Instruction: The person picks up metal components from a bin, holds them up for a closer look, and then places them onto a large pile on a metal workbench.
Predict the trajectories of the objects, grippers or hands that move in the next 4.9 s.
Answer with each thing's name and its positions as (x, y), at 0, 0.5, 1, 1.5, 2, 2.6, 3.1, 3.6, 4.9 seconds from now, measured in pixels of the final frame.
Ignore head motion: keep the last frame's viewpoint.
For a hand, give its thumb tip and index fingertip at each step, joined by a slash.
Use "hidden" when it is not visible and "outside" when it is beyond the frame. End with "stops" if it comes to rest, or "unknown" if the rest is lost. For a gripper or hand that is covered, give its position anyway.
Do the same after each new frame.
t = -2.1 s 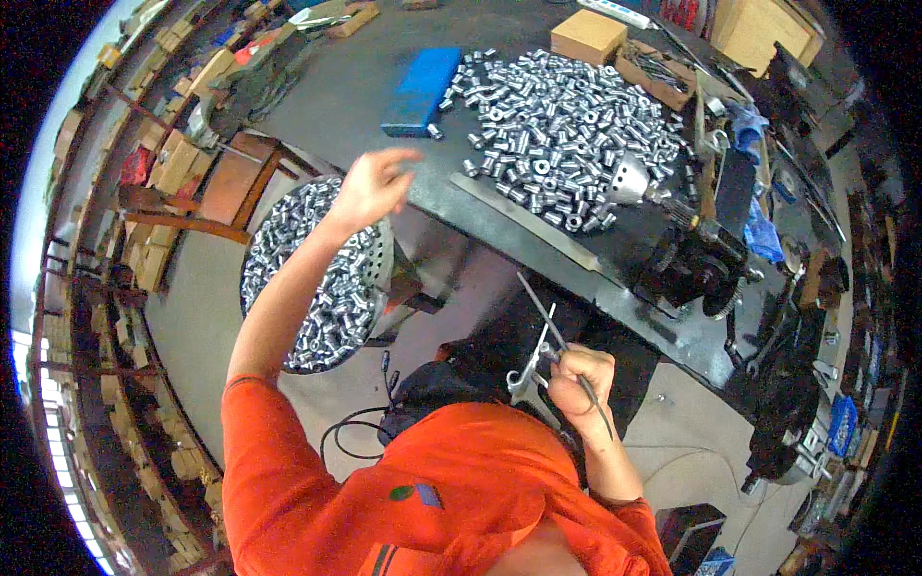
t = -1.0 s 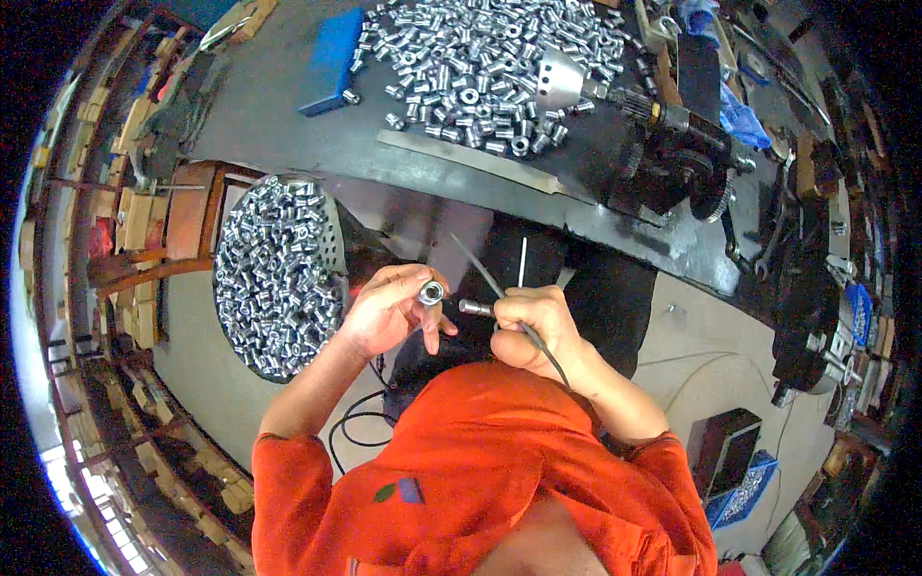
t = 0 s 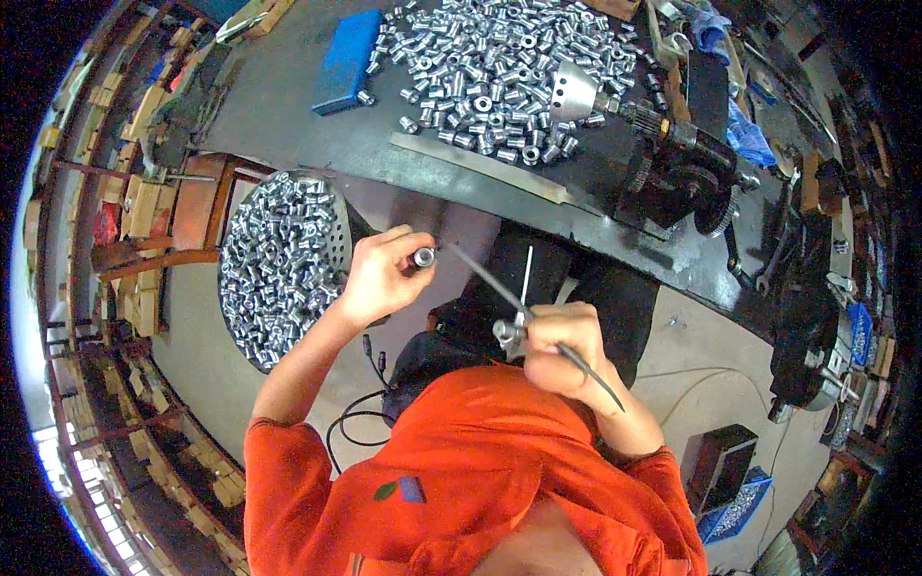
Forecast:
bunch of hand tools (file, plug gauge and caliper): (533, 324) (505, 317) (531, 332) (520, 327) (524, 325) (529, 325) (529, 320) (520, 320) (509, 300)
small steel sleeve: (422, 259) (455, 272) (482, 131) hidden hidden hidden hidden hidden hidden
small steel sleeve: hidden hidden hidden hidden hidden (328, 242) (314, 233) (404, 270) (463, 280)
left hand: (428, 265)/(431, 248) (447, 284)/(458, 259) (482, 141)/(483, 122) (321, 203)/(329, 181) (324, 249)/(316, 237) (334, 248)/(319, 248) (324, 243)/(318, 229) (405, 250)/(401, 254) (464, 295)/(471, 268)
right hand: (522, 362)/(557, 351) (490, 341)/(515, 333) (516, 366)/(545, 362) (513, 357)/(540, 352) (522, 351)/(546, 350) (514, 354)/(544, 349) (517, 351)/(547, 347) (508, 351)/(536, 344) (494, 319)/(504, 313)

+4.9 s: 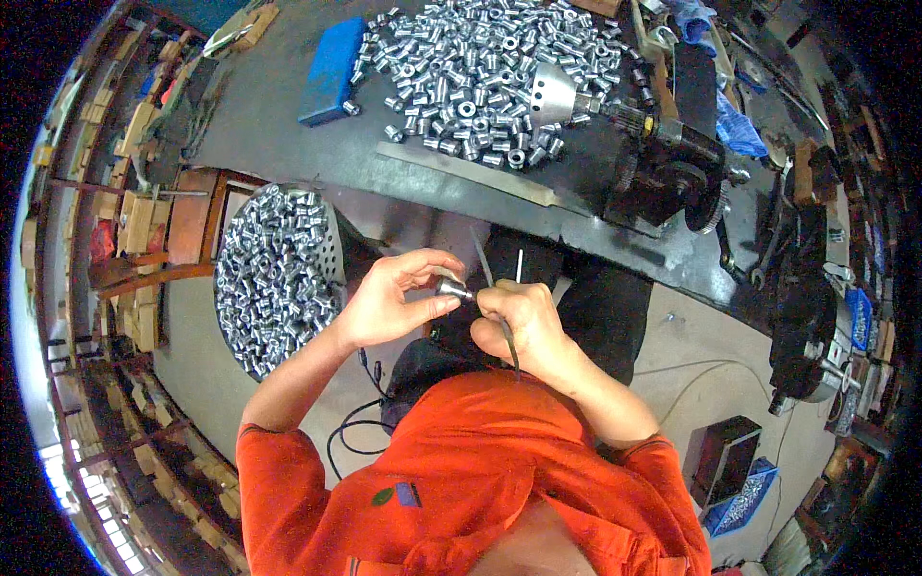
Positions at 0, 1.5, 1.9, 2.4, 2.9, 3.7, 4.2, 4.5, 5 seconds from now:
bunch of hand tools (file, plug gauge and caliper): (498, 305) (543, 314) (522, 315) (519, 317) (506, 317) (504, 313) (517, 340) (494, 319) (522, 322)
small steel sleeve: (451, 288) (437, 54) hidden hidden hidden hidden hidden hidden hidden
small steel sleeve: hidden hidden hidden (316, 243) (418, 293) (453, 292) (417, 262) (446, 277) hidden
left hand: (453, 302)/(459, 275) (448, 69)/(440, 46) (315, 244)/(309, 232) (319, 253)/(317, 233) (410, 301)/(416, 279) (455, 310)/(461, 288) (416, 270)/(420, 252) (437, 288)/(447, 263) (447, 67)/(439, 50)
right hand: (484, 326)/(494, 318) (527, 342)/(557, 345) (519, 335)/(547, 342) (507, 348)/(536, 346) (499, 352)/(521, 341) (482, 330)/(496, 323) (511, 380)/(546, 365) (477, 347)/(507, 332) (511, 355)/(541, 351)

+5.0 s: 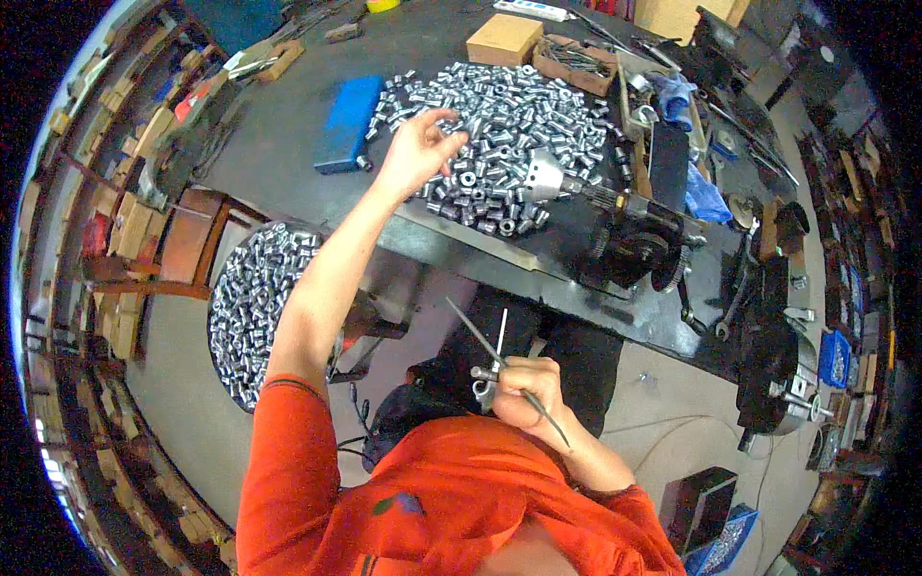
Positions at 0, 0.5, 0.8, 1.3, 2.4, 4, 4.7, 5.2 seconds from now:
small steel sleeve: hidden hidden (318, 275) (387, 317) (416, 308) hidden hidden hidden
small steel sleeve: hidden hidden hidden hidden hidden (308, 269) (311, 276) (351, 279)
left hand: (465, 140)/(459, 123) (303, 279)/(299, 266) (323, 280)/(312, 274) (366, 306)/(390, 301) (426, 316)/(428, 299) (305, 277)/(301, 268) (314, 287)/(311, 271) (348, 287)/(348, 266)

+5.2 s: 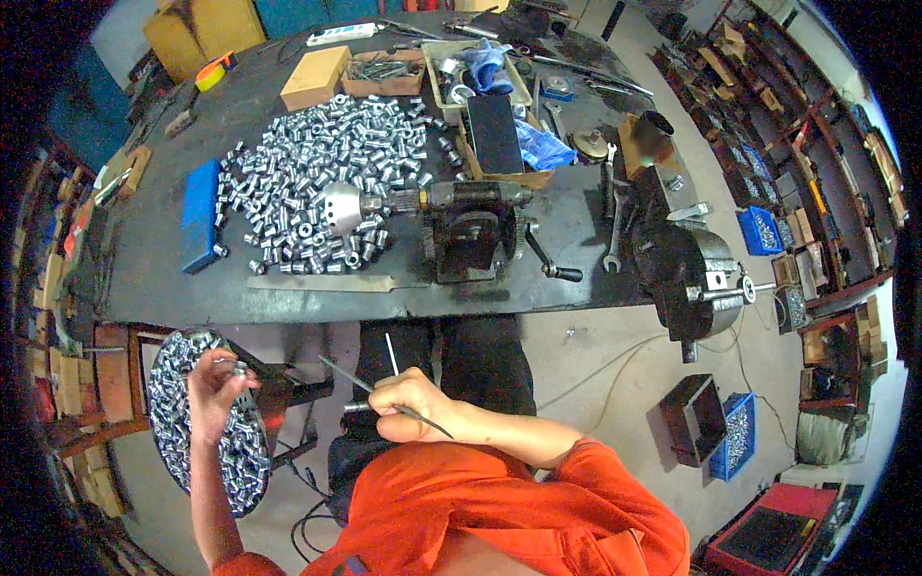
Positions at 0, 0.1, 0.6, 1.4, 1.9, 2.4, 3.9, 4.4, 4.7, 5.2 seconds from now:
bunch of hand tools (file, plug gauge and caliper): (382, 396) (383, 397) (377, 387) (397, 381) (391, 398) (377, 395) (376, 391) (377, 388) (382, 387) (393, 394)
small steel sleeve: (239, 369) (262, 374) (319, 395) (307, 374) (307, 377) (336, 370) hidden hidden hidden hidden
small steel sleeve: hidden hidden hidden hidden hidden hidden (301, 390) (334, 395) (338, 387) (289, 370)
left hand: (240, 377)/(232, 357) (261, 382)/(254, 365) (303, 378)/(329, 390) (320, 378)/(316, 363) (312, 383)/(309, 366) (337, 378)/(334, 358) (304, 403)/(307, 381) (333, 400)/(338, 391) (346, 397)/(348, 379) (294, 373)/(290, 360)
right hand: (386, 425)/(406, 413) (385, 425)/(405, 413) (376, 416)/(397, 401) (395, 409)/(417, 395) (395, 426)/(418, 414) (376, 418)/(390, 403) (382, 419)/(397, 405) (373, 412)/(380, 401) (379, 408)/(392, 399) (401, 421)/(424, 405)

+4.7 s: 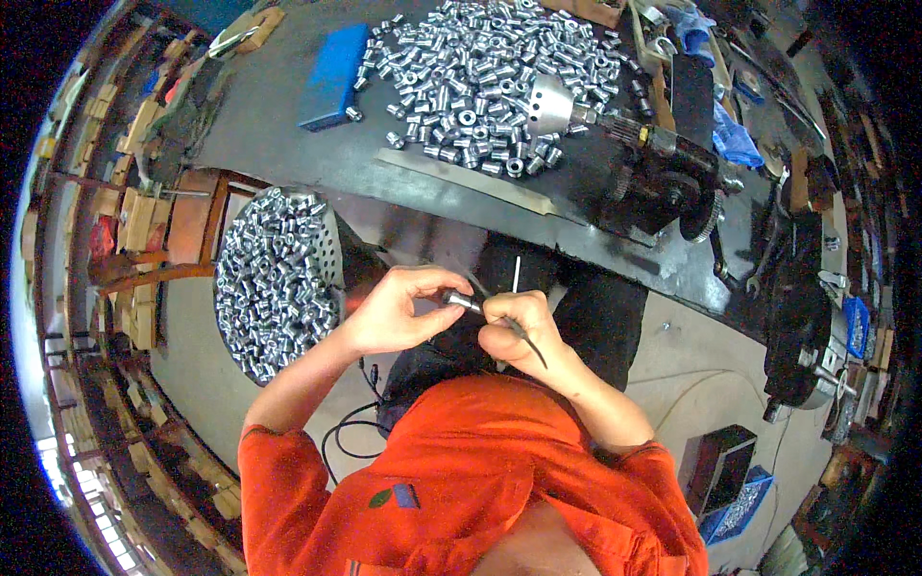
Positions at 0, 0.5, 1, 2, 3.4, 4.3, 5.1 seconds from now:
bunch of hand tools (file, plug gauge and caliper): (501, 314) (519, 330) (483, 321) (524, 320) (506, 315) (490, 326) (532, 321)
small steel sleeve: (455, 298) (402, 260) (441, 275) hidden hidden hidden hidden
small steel sleeve: hidden hidden hidden hidden (461, 297) (448, 278) hidden
left hand: (460, 312)/(469, 294) (405, 265)/(407, 250) (436, 281)/(442, 260) (321, 226)/(310, 215) (466, 312)/(471, 296) (444, 286)/(450, 264) (306, 204)/(303, 201)
right hand: (489, 336)/(506, 331) (515, 363)/(548, 355) (472, 346)/(496, 336) (520, 341)/(545, 349) (497, 332)/(520, 330) (479, 354)/(504, 345) (530, 339)/(553, 351)

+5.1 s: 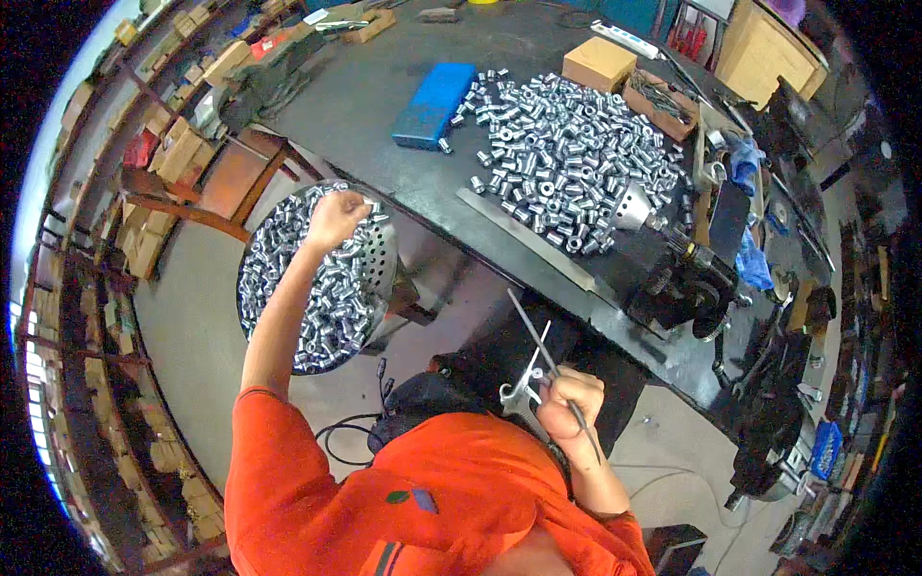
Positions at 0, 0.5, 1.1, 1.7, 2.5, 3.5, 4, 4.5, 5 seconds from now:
bunch of hand tools (file, plug gauge and caliper): (556, 374) (548, 374) (530, 352) (531, 361) (556, 378) (565, 361) (549, 363) (544, 366) (535, 356)
small steel sleeve: (366, 206) (383, 223) (484, 330) (499, 335) (463, 290) (548, 140) hidden hidden hidden
small steel sleeve: hidden hidden hidden hidden hidden hidden (351, 222) (364, 218) (476, 321)
left hand: (370, 209)/(366, 206) (382, 235)/(391, 220) (476, 342)/(492, 324) (504, 350)/(509, 340) (466, 296)/(475, 280) (554, 157)/(551, 134) (353, 230)/(353, 217) (365, 230)/(366, 216) (473, 332)/(484, 316)
right hand: (549, 390)/(568, 403) (535, 393)/(557, 402) (510, 378)/(530, 374) (513, 376)/(531, 380) (546, 403)/(568, 405) (558, 375)/(577, 392) (542, 380)/(565, 392) (529, 390)/(553, 395) (517, 377)/(545, 379)

